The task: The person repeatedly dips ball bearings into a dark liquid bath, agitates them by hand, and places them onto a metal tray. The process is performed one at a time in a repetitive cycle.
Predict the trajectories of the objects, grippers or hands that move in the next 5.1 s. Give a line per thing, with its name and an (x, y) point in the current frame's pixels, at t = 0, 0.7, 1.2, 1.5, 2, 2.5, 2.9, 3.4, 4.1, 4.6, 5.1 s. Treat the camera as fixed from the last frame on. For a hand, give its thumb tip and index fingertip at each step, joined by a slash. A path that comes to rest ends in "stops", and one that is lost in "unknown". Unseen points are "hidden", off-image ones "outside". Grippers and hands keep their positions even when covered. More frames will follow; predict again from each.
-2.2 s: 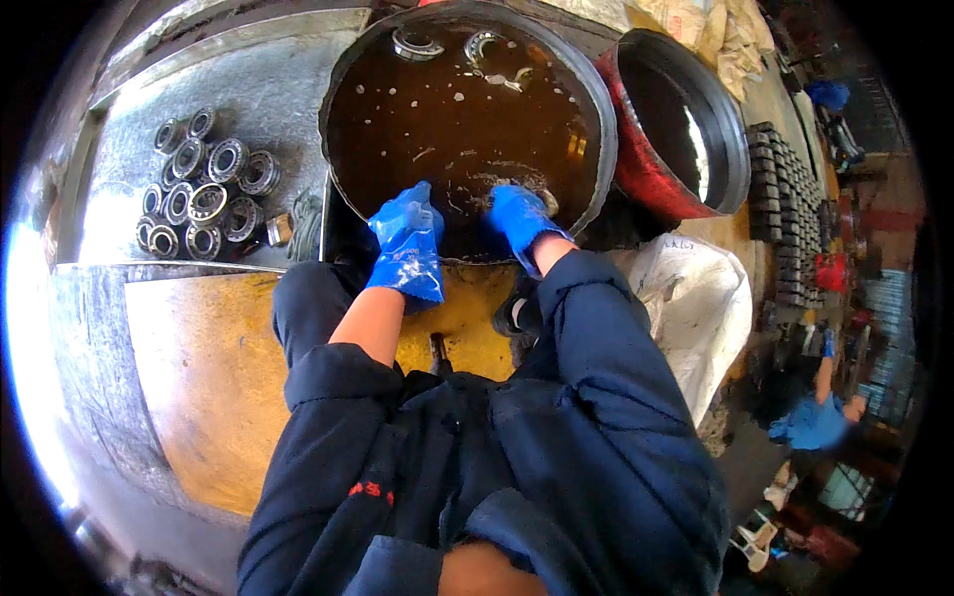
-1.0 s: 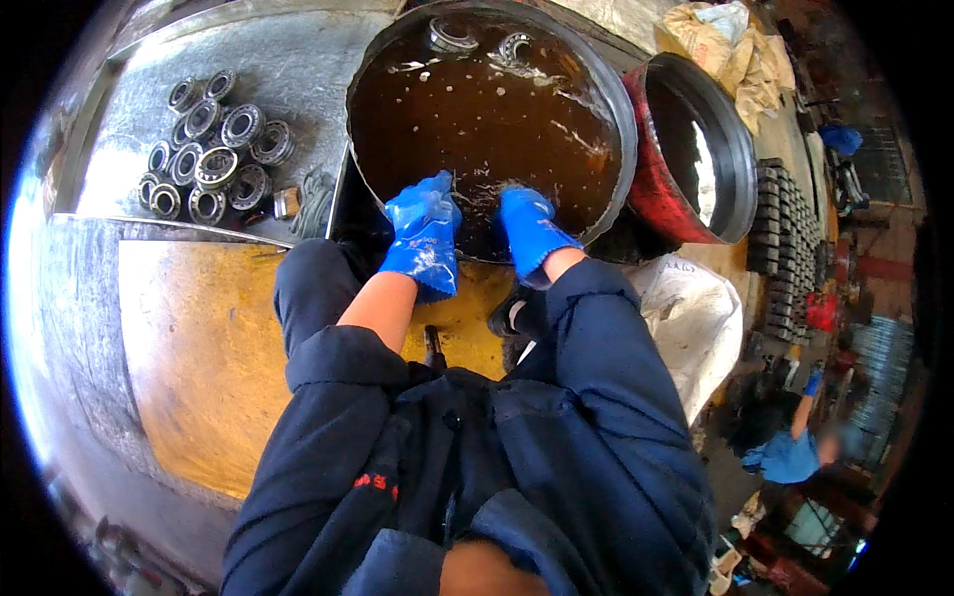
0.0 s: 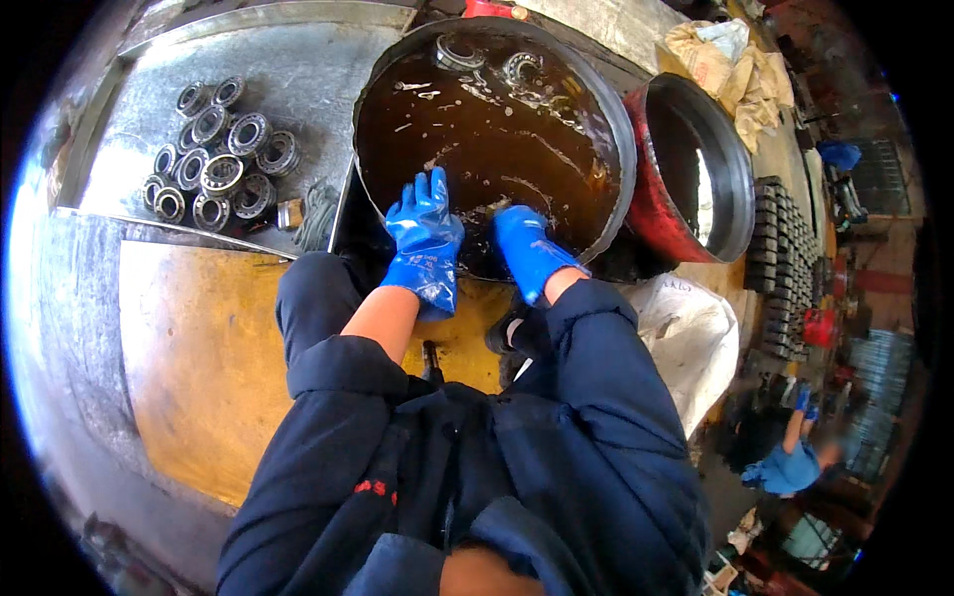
right hand: (498, 215)/(505, 213) (492, 236)/(496, 225) (492, 203)/(494, 195) (488, 235)/(492, 229) (492, 223)/(498, 219) (491, 239)/(495, 225) (497, 223)/(503, 215) (481, 223)/(488, 221) (487, 223)/(487, 214) (498, 229)/(503, 222) (475, 221)/(481, 214)

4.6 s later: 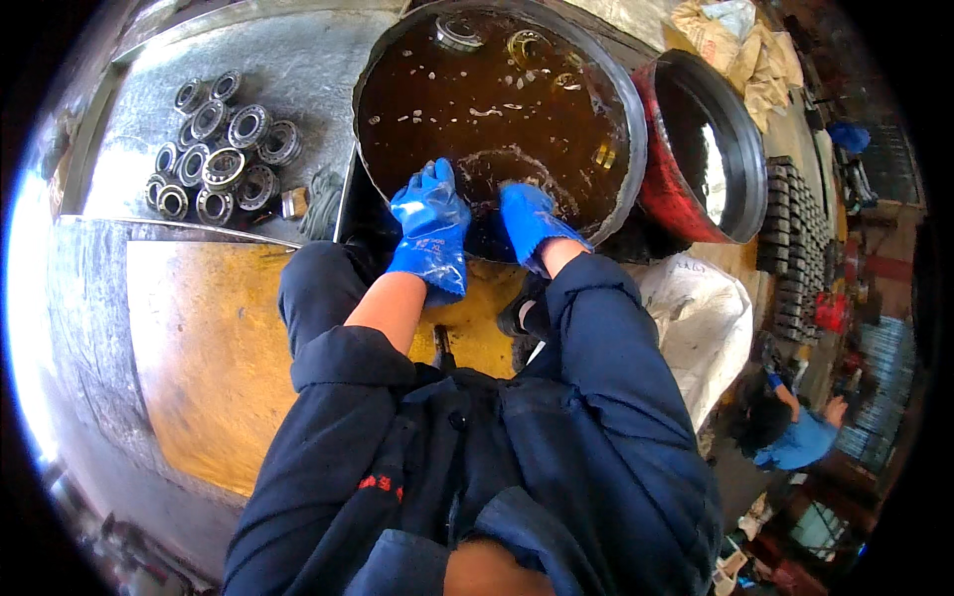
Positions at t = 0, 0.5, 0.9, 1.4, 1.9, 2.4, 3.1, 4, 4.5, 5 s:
left hand: (454, 195)/(443, 161) (435, 201)/(420, 164) (432, 202)/(415, 167) (438, 203)/(423, 166) (437, 205)/(422, 167) (447, 199)/(435, 165) (448, 200)/(439, 166) (435, 200)/(429, 171) (448, 200)/(441, 177) (438, 200)/(431, 178)
right hand: (501, 209)/(506, 201) (477, 201)/(483, 194) (471, 222)/(472, 212) (475, 209)/(479, 202) (473, 201)/(476, 191) (486, 215)/(489, 201) (486, 187)/(491, 184) (488, 197)/(493, 194) (493, 199)/(496, 194) (485, 193)/(492, 192)

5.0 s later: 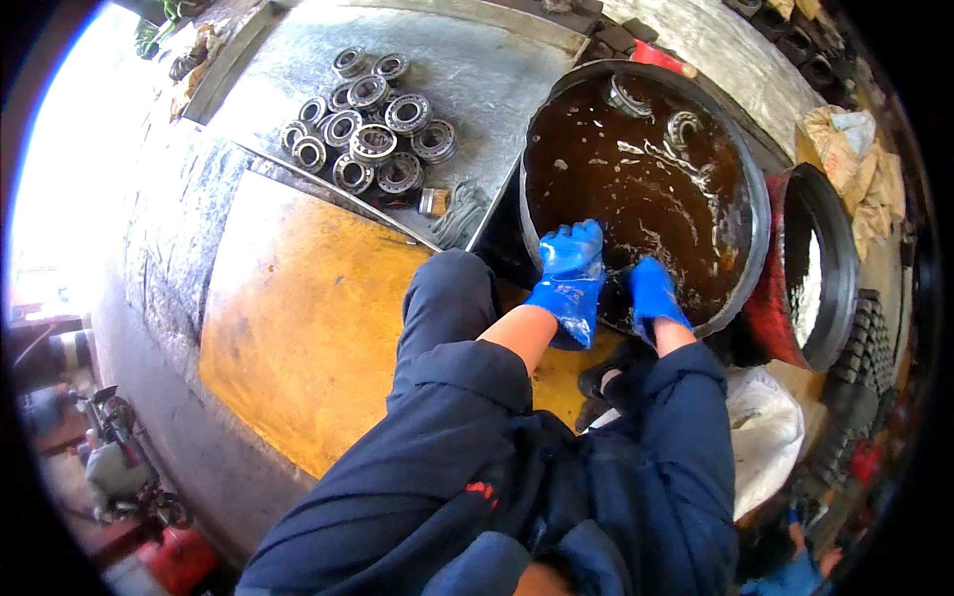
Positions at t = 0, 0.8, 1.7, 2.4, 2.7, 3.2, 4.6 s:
left hand: (592, 252)/(594, 229) (579, 249)/(580, 227) (597, 253)/(599, 227) (595, 253)/(596, 226) (596, 256)/(599, 232) (619, 256)/(620, 239) (593, 255)/(589, 229)
right hand: (627, 259)/(631, 261) (616, 258)/(620, 255) (618, 271)/(624, 266) (623, 282)/(625, 276) (621, 272)/(624, 269) (637, 271)/(642, 261) (702, 259)/(701, 249)

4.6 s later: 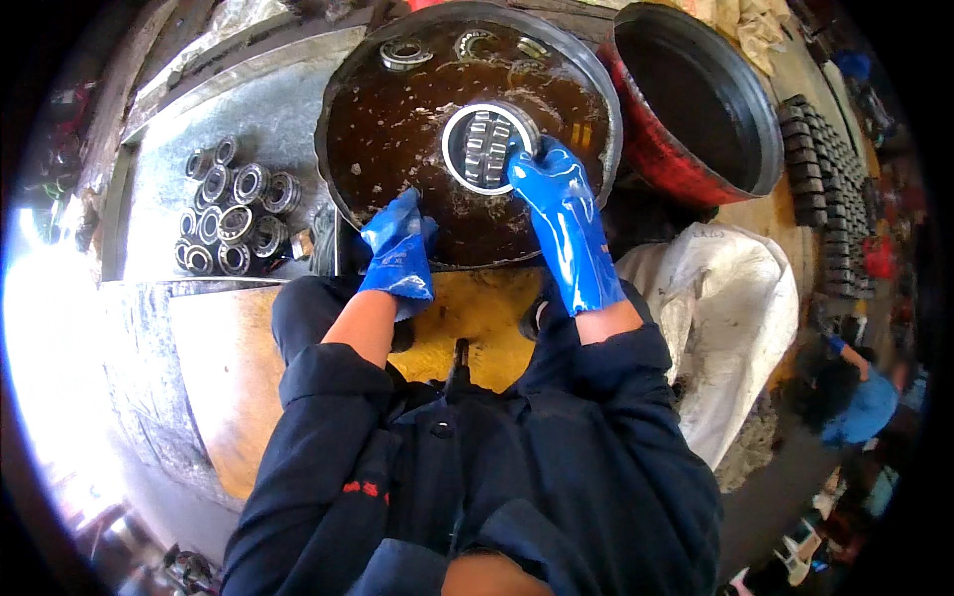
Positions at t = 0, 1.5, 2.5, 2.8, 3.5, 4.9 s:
large steel roller bearing: (489, 148) (487, 144) (473, 171) (487, 160) (497, 140) (503, 150)
left hand: (431, 216)/(419, 195) (449, 142)/(467, 142) (449, 158)/(449, 134) (465, 169)/(467, 169) (426, 137)/(451, 144) (429, 128)/(455, 124)
right hand: (514, 155)/(515, 146) (519, 149)/(505, 149) (486, 166)/(491, 162) (509, 160)/(506, 162) (524, 150)/(514, 144) (464, 174)/(464, 142)

